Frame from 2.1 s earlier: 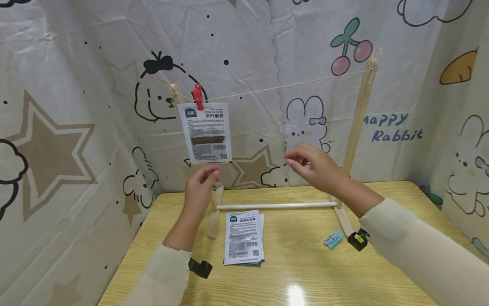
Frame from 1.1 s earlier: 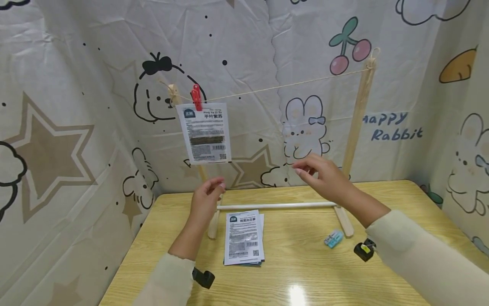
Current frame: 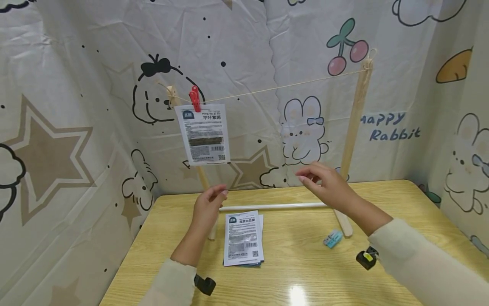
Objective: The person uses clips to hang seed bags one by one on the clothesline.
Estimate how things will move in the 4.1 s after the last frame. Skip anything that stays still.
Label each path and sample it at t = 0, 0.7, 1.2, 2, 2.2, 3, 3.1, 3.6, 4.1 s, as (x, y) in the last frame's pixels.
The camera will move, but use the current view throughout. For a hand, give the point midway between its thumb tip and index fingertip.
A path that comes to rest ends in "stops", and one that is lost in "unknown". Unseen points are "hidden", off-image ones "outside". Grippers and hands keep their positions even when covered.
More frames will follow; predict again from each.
left hand: (227, 188) (227, 192) (227, 196) (229, 205) (230, 206) (230, 214) (230, 215) (230, 219) (230, 222)
right hand: (296, 176) (300, 182) (303, 186) (305, 196) (307, 200) (309, 208) (309, 209) (309, 214) (312, 218)

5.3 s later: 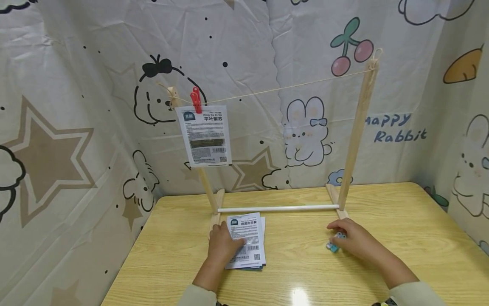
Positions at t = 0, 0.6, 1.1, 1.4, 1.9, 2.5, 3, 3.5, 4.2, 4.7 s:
translucent gray clip: (334, 241) (334, 240) (332, 238) (332, 238) (330, 237) (327, 235) stops

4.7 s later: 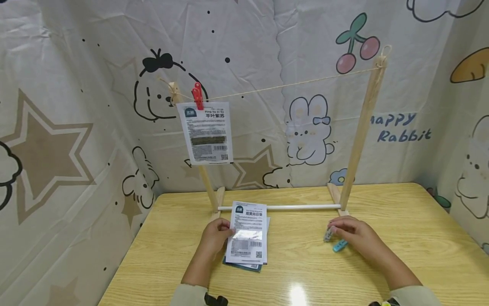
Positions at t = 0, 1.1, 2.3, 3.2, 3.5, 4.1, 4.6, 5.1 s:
white sunflower seed packet: (248, 232) (250, 225) (250, 219) (247, 216) (247, 215) (252, 218) (254, 216) (252, 212)
translucent gray clip: (329, 234) (332, 233) (332, 231) (333, 226) (333, 224) (334, 222) (334, 218) (333, 216)
left hand: (234, 227) (235, 220) (236, 216) (232, 214) (233, 214) (237, 214) (238, 213) (236, 209)
right hand: (327, 225) (328, 223) (328, 220) (331, 216) (331, 215) (331, 213) (331, 210) (330, 207)

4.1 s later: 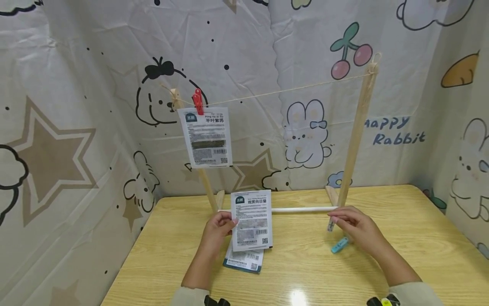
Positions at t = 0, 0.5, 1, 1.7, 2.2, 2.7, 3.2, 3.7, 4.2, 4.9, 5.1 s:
white sunflower seed packet: (251, 220) (253, 218) (252, 214) (253, 211) (253, 206) (253, 203) (252, 199) (252, 197) (253, 195) (253, 192) (253, 190)
translucent gray clip: (332, 224) (331, 220) (330, 217) (328, 211) (326, 208) (326, 204) (326, 200) (326, 195) (325, 189) (326, 184) (327, 183)
left hand: (236, 216) (237, 215) (236, 211) (237, 207) (237, 204) (237, 201) (236, 198) (236, 196) (236, 194) (236, 191) (236, 189)
right hand: (328, 215) (328, 211) (327, 208) (325, 204) (323, 201) (323, 196) (323, 193) (322, 188) (321, 183) (322, 177) (323, 176)

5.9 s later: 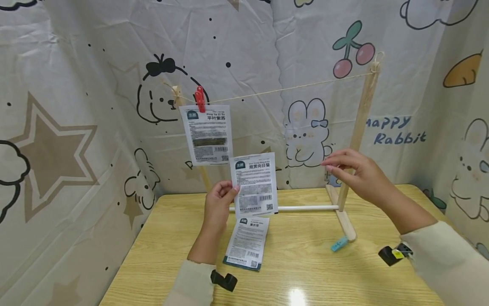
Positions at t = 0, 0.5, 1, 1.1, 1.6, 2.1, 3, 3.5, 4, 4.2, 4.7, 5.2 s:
white sunflower seed packet: (254, 184) (255, 184) (254, 181) (254, 181) (254, 180) (255, 179) (256, 175) (256, 174) (257, 171) (256, 169) (256, 166) (255, 161)
translucent gray clip: (327, 175) (323, 166) (319, 158) (320, 157) (317, 146) (312, 135) (301, 117) (293, 109) (287, 101) (284, 99) (276, 94) (269, 90)
left hand: (237, 184) (238, 183) (237, 181) (237, 181) (237, 180) (237, 178) (237, 175) (238, 173) (239, 170) (238, 169) (237, 166) (236, 161)
right hand: (324, 167) (319, 160) (316, 152) (316, 151) (314, 141) (310, 132) (300, 114) (295, 106) (290, 97) (287, 95) (279, 91) (272, 86)

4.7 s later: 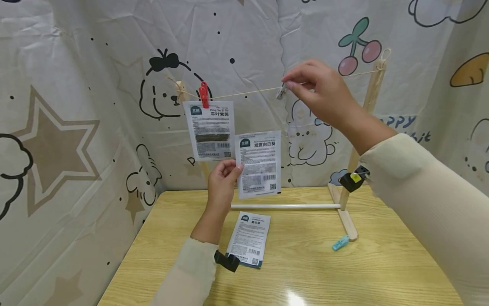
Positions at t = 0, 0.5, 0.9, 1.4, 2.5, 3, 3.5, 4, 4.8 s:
white sunflower seed packet: (259, 164) (258, 159) (258, 154) (258, 149) (260, 142) (260, 140) (260, 137) stops
translucent gray clip: (281, 91) (274, 87) (272, 83) (270, 79) (265, 88) (264, 92) (264, 95) stops
left hand: (240, 163) (239, 158) (239, 154) (239, 149) (240, 144) (240, 140) stops
right hand: (285, 87) (278, 82) (276, 77) (273, 72) (266, 81) (265, 84) (263, 88) (261, 89) (259, 89)

